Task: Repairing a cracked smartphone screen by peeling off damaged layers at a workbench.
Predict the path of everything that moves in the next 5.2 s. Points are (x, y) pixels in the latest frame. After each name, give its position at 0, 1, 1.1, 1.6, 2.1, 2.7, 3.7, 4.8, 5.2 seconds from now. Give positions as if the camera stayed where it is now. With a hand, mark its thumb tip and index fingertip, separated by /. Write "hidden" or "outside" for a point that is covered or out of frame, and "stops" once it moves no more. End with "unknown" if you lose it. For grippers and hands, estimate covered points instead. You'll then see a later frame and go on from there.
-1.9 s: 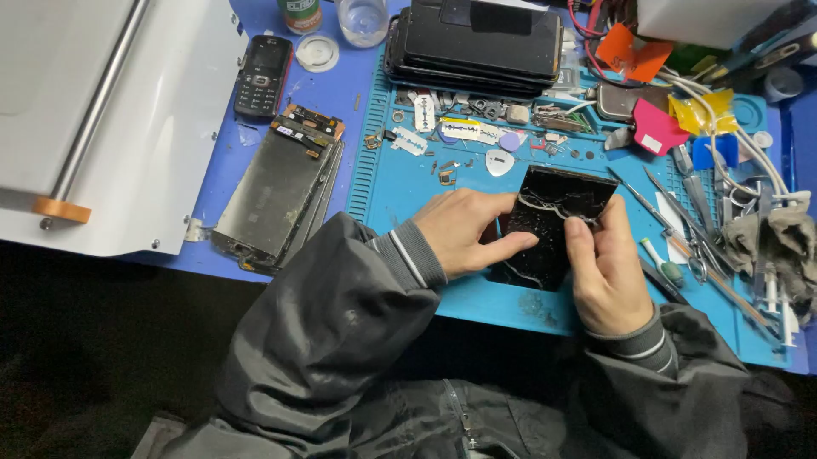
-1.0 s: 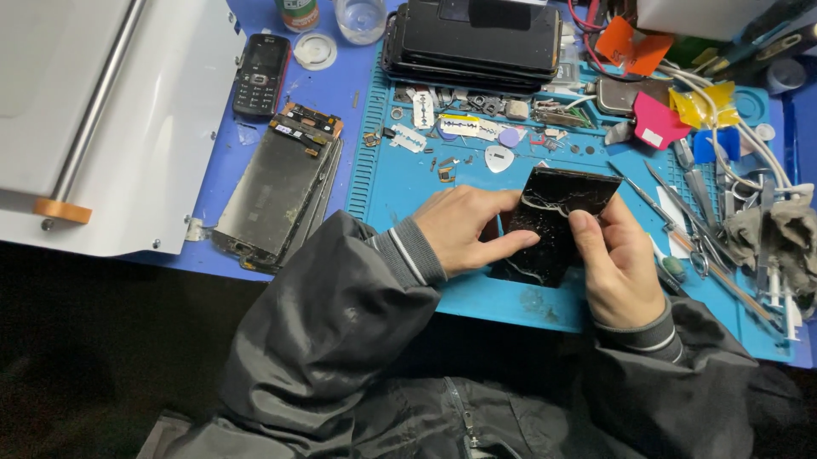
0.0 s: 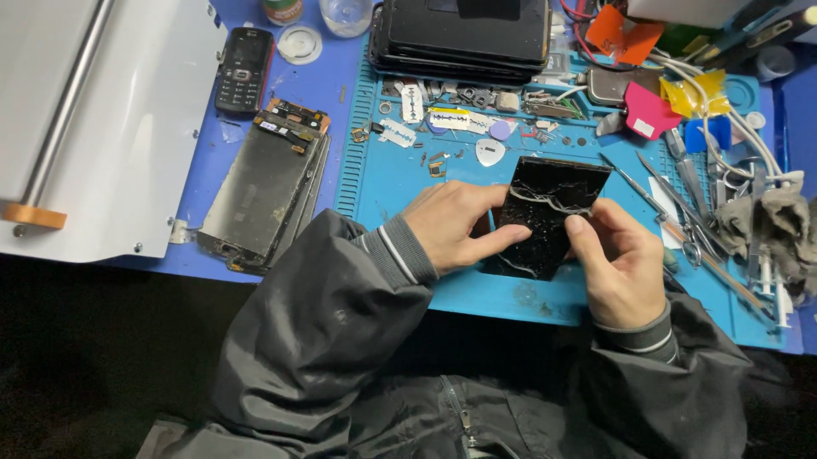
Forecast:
right hand: (572, 221)/(566, 219) (589, 198)/(573, 216) (582, 196)/(568, 210) (583, 217)/(571, 205) (573, 214)/(562, 201) (594, 208)/(576, 208) (593, 213)/(575, 206) (586, 222)/(573, 205) (585, 221)/(568, 207)

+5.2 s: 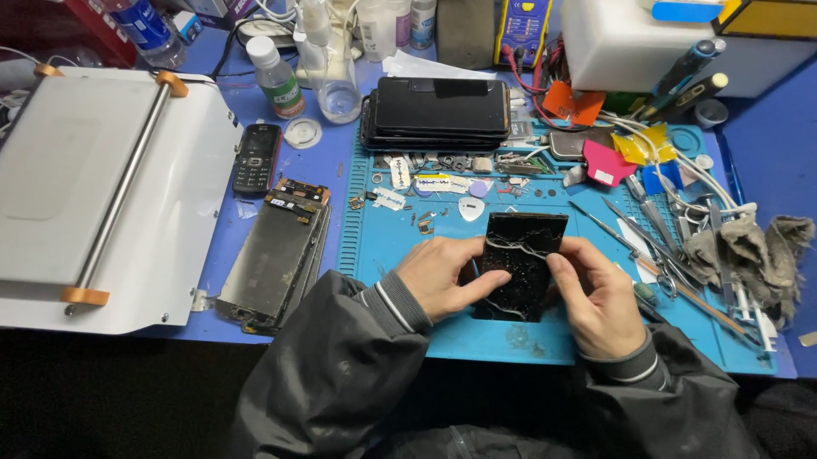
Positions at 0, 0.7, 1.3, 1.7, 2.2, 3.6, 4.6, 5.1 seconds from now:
right hand: (556, 260)/(539, 249) (551, 252)/(538, 249) (555, 243)/(544, 255) (545, 257)/(540, 255) (550, 247)/(543, 256) (521, 232)/(519, 220) (509, 258)/(520, 232) (513, 250)/(520, 223)

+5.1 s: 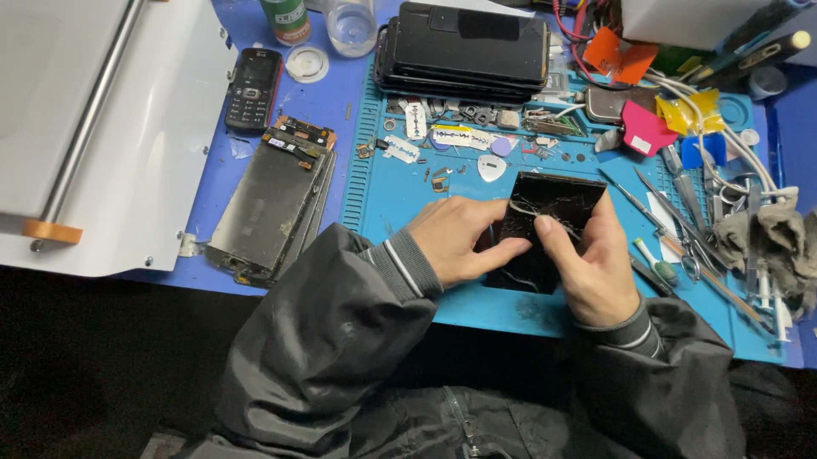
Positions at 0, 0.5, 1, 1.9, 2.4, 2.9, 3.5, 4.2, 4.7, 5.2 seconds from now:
right hand: (543, 218)/(554, 189) (544, 205)/(550, 188) (547, 201)/(549, 189) (547, 224)/(555, 192) (546, 216)/(551, 192) (546, 203)/(547, 193) (552, 207)/(552, 185) (548, 206)/(546, 185) (575, 209)/(561, 192) (548, 229)/(552, 194)

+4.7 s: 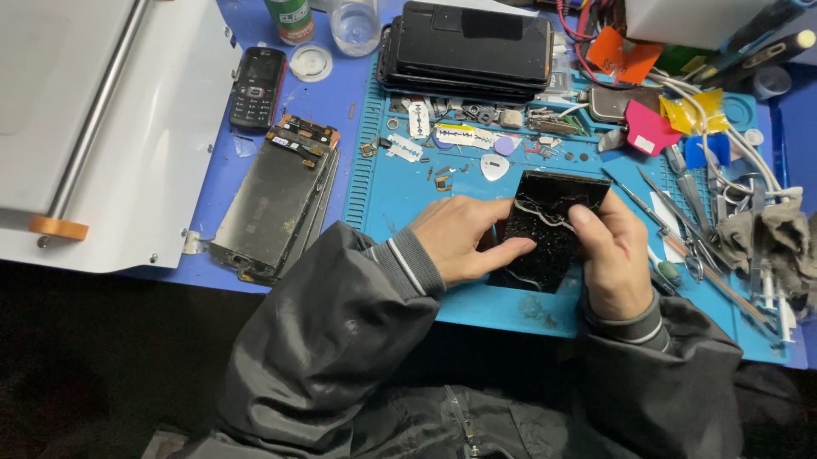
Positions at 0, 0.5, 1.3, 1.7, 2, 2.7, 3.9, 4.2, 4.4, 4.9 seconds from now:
right hand: (580, 207)/(566, 190) (553, 227)/(556, 193) (552, 238)/(558, 197) (561, 209)/(553, 199) (560, 222)/(557, 201) (552, 242)/(554, 207) (563, 224)/(547, 190) (567, 237)/(549, 201) (576, 206)/(568, 219) (565, 239)/(567, 207)

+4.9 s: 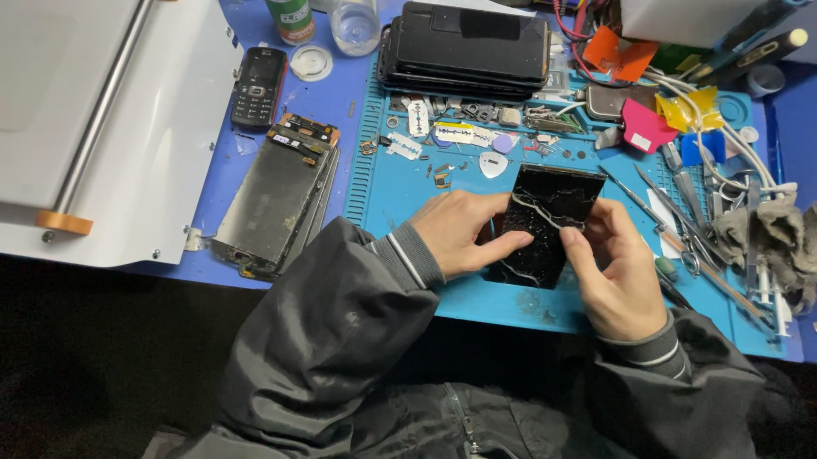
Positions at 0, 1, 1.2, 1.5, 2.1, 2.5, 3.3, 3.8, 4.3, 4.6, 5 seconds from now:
right hand: (564, 234)/(566, 202) (563, 214)/(558, 210) (565, 218)/(562, 216) (569, 226)/(560, 211) (540, 208)/(580, 159) (536, 227)/(571, 185) (542, 224)/(553, 182) (541, 217)/(548, 186) (553, 208)/(553, 190) (541, 225)/(553, 194) (547, 204)/(558, 188)

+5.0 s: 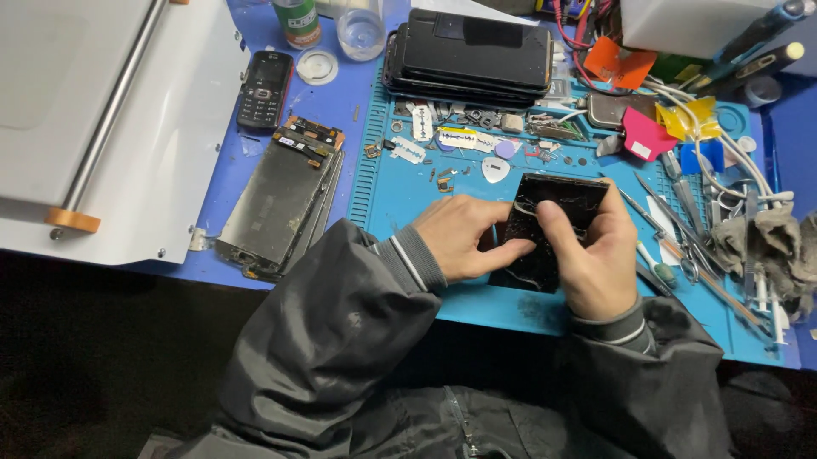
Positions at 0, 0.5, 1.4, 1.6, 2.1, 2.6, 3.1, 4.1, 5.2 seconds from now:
cracked black smartphone screen: (546, 231) (544, 230) (560, 225) (584, 222) (545, 228) (541, 230) (544, 228) (550, 218) (558, 228)
left hand: (523, 245)/(502, 243) (522, 244)/(500, 244) (540, 246)/(522, 123) (531, 207)/(538, 147) (547, 203)/(502, 209) (519, 214)/(527, 201) (535, 211)/(506, 216) (523, 197)/(520, 200) (527, 214)/(531, 217)
right hand: (550, 205)/(560, 189) (535, 227)/(559, 190) (593, 201)/(578, 174) (626, 191)/(607, 166) (557, 203)/(555, 188) (556, 203)/(552, 192) (554, 207)/(551, 194) (555, 205)/(562, 177) (565, 206)/(560, 193)

